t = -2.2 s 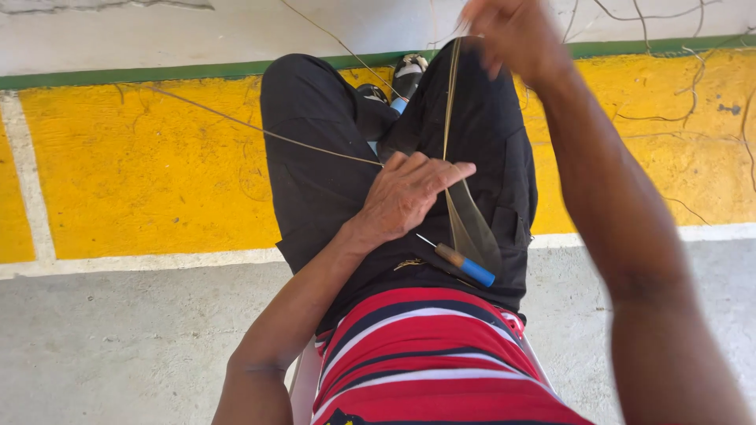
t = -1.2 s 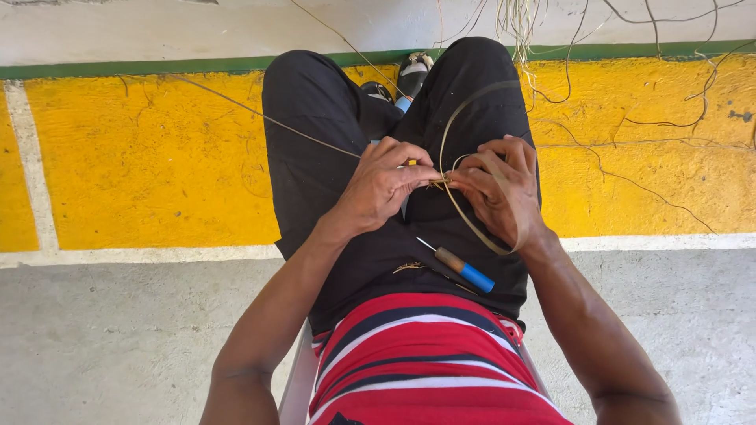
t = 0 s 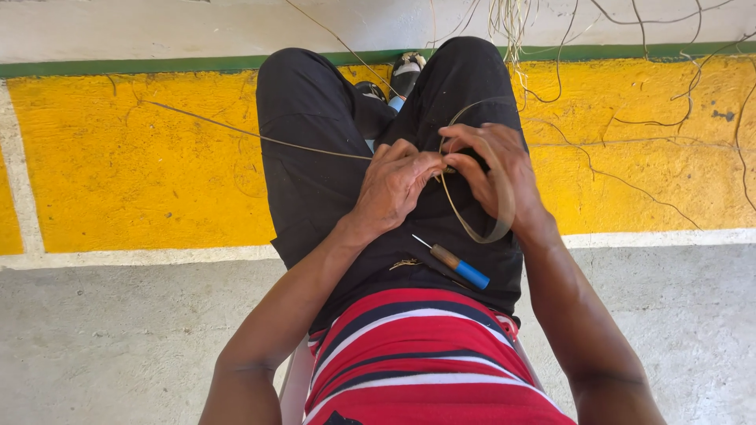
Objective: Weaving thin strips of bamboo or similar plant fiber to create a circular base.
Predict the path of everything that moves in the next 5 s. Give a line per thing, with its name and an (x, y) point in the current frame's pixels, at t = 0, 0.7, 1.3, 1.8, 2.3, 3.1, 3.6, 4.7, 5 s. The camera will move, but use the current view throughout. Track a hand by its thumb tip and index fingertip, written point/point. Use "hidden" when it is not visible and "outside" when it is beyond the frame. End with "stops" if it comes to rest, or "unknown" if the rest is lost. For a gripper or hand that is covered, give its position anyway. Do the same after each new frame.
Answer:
left hand: (439, 174)/(446, 161) (443, 169)/(458, 158) (440, 166)/(454, 154) (439, 172)/(454, 160) (436, 155)/(444, 146) (440, 156)/(435, 163) (435, 150)/(438, 157) (436, 167)/(440, 145) (435, 166)/(441, 147)
right hand: (450, 158)/(449, 140) (479, 145)/(470, 127) (460, 76)/(447, 67) outside unknown

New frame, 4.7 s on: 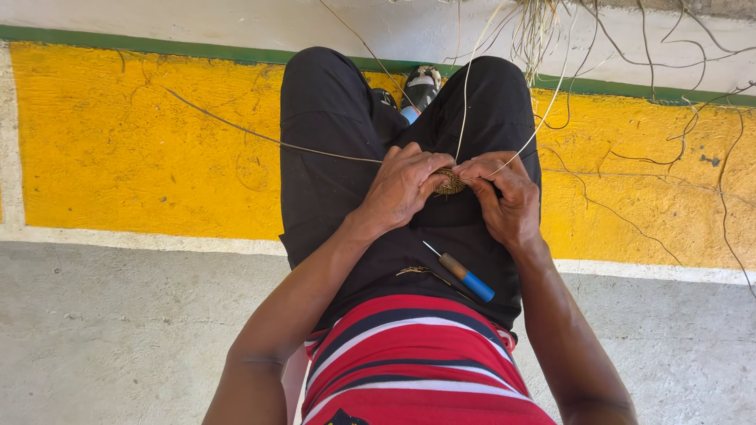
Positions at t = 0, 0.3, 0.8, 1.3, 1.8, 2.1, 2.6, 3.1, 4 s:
round woven fiber base with trailing strips: (448, 182) (447, 182) (444, 186) (445, 193) (457, 200) (452, 203) (449, 189) (454, 187) (461, 185)
left hand: (447, 183)/(454, 163) (446, 182)/(454, 165) (442, 178)/(453, 163) (442, 178)/(453, 165) (445, 186)/(457, 173) (441, 184)/(451, 172) (438, 185)/(455, 169) (446, 186)/(456, 177) (449, 193)/(466, 183)
right hand: (461, 178)/(464, 174) (461, 179)/(464, 176) (456, 182)/(457, 174) (455, 188)/(458, 180) (458, 177)/(455, 166) (455, 181)/(449, 172) (468, 183)/(471, 172) (463, 191)/(466, 180) (470, 150)/(462, 141)

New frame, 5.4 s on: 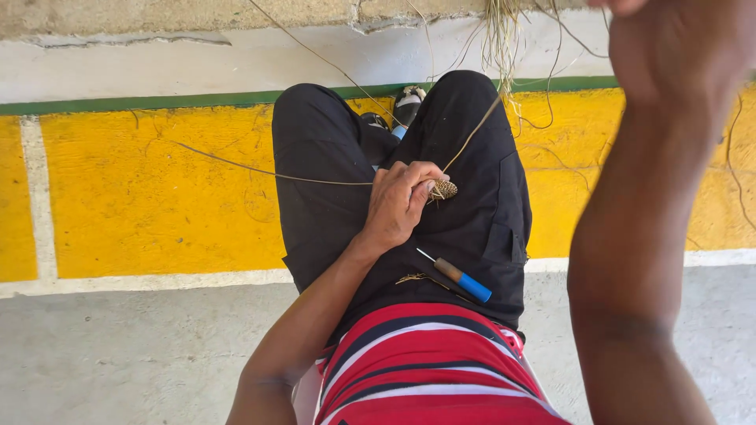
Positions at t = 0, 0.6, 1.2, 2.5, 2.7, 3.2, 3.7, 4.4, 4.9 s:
round woven fiber base with trailing strips: (442, 189) (436, 187) (439, 199) (439, 171) (440, 168) (443, 182) (445, 193) stops
awl with blue and brown handle: (461, 277) (461, 277) (461, 277) (490, 171) (485, 177) (473, 211) (469, 219) (467, 222) (465, 224)
left hand: (432, 182)/(441, 176) (429, 173)/(439, 177) (430, 186)/(425, 176) (430, 188)/(408, 172) (440, 182)/(437, 165) (442, 188)/(442, 177) (442, 201)/(446, 189) (447, 199)/(449, 188) (443, 206)/(447, 194)

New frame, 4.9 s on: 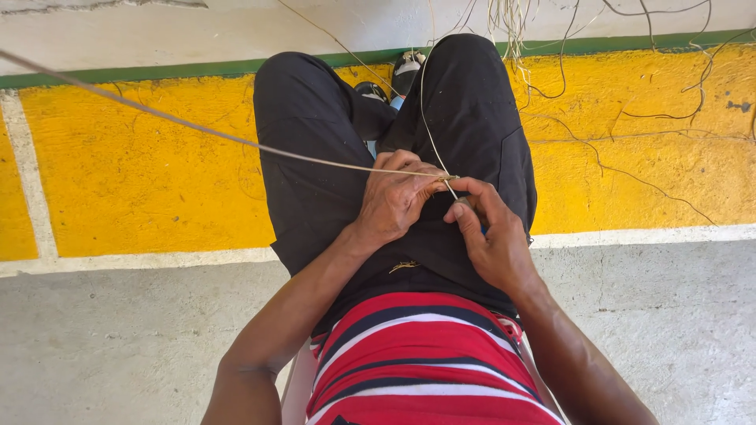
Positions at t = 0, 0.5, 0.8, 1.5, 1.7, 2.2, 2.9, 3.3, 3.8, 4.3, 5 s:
awl with blue and brown handle: (464, 207) (468, 204) (470, 206) (471, 203) (469, 206) (481, 208) (479, 209) (473, 200) (475, 205) (477, 211) (477, 203)
right hand: (455, 207)/(454, 184) (462, 204)/(456, 179) (462, 208)/(461, 183) (464, 206)/(458, 187) (465, 205)/(461, 182) (468, 215)/(473, 187) (465, 206)/(467, 184) (467, 204)/(461, 179) (464, 208)/(463, 182) (463, 212)/(461, 183) (467, 204)/(466, 177)

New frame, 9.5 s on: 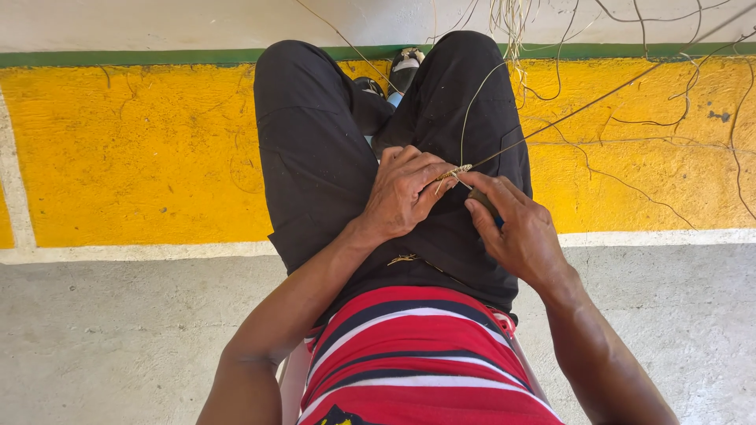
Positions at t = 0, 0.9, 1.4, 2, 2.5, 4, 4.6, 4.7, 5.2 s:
round woven fiber base with trailing strips: (455, 172) (453, 173) (429, 146) (436, 153) (439, 165) (439, 163) (440, 166) (438, 160) (437, 159)
awl with blue and brown handle: (481, 199) (475, 203) (443, 260) (447, 253) stops
left hand: (455, 186)/(458, 171) (449, 185)/(454, 167) (425, 151)/(426, 143) (417, 170)/(415, 158) (424, 169)/(435, 156) (433, 158)/(437, 153) (433, 158)/(447, 145) (431, 161)/(446, 147) (441, 165)/(441, 155)
right hand: (467, 205)/(463, 174) (463, 205)/(459, 175) (443, 271)/(436, 235) (448, 164)/(456, 155) (452, 174)/(455, 163) (447, 132)/(447, 132) (622, 24)/(620, 42) outside/(744, 24) (454, 169)/(447, 168)

